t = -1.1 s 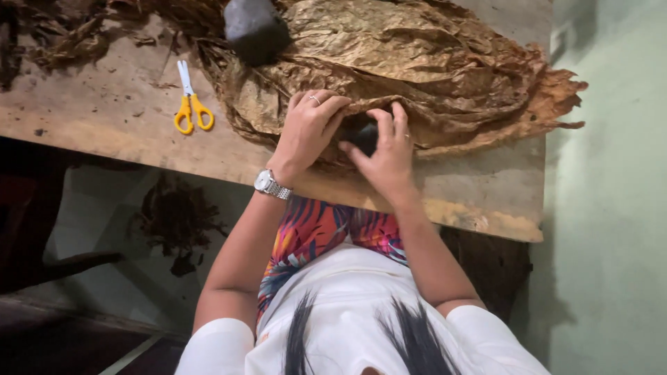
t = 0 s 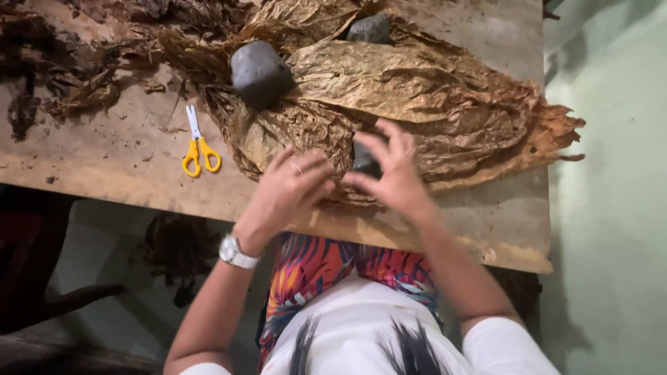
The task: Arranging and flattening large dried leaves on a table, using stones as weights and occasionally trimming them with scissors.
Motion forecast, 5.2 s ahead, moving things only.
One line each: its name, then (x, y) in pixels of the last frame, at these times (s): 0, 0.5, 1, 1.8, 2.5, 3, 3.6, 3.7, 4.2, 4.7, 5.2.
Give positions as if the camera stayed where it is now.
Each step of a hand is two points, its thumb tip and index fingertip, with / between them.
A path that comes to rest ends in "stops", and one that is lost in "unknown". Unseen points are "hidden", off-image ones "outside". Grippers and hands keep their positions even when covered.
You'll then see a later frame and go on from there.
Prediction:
dark wedge-shaped stone: (367, 159) (377, 169) stops
rounded speckled grey stone: (369, 30) (369, 31) outside (376, 48) (374, 51) stops
small dark oval stone: hidden hidden hidden hidden hidden hidden hidden hidden (596, 135) (492, 124) (493, 134)
large dried brown leaf: (380, 109) (377, 108) (383, 99) (401, 117) (387, 117) stops
left hand: (334, 187)/(337, 169) (339, 49)/(347, 38) (351, 35)/(352, 33) (384, 111)/(403, 72) (341, 229)/(349, 211) (338, 234)/(353, 214) (337, 233)/(353, 213) (334, 232)/(352, 213) (340, 232)/(352, 213) (340, 250)/(353, 231) outside
right hand: (345, 179)/(356, 139) (358, 39)/(374, 14) outside (375, 60)/(386, 29) (478, 200)/(494, 185) (530, 141)/(539, 124) (492, 154)/(492, 141) (496, 154)/(495, 136) (589, 137)/(616, 130) (484, 138)/(512, 118) (429, 210)/(429, 204)

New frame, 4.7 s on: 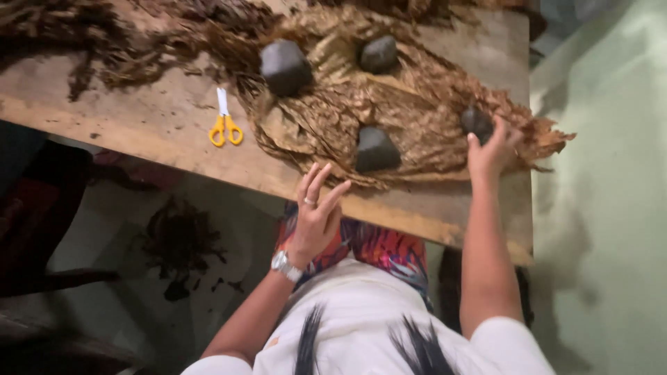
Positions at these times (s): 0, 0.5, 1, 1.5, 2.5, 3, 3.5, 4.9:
left hand: (339, 205)/(352, 185) outside outside (449, 367)/outside (352, 374)/(378, 374) (303, 134)/(287, 113) (311, 138)/(292, 116) (307, 139)/(293, 113)
right hand: (470, 138)/(494, 120) (418, 185)/(419, 180) (419, 184)/(419, 180) (417, 187)/(420, 182) (423, 183)/(426, 179) (412, 182)/(419, 173) stops

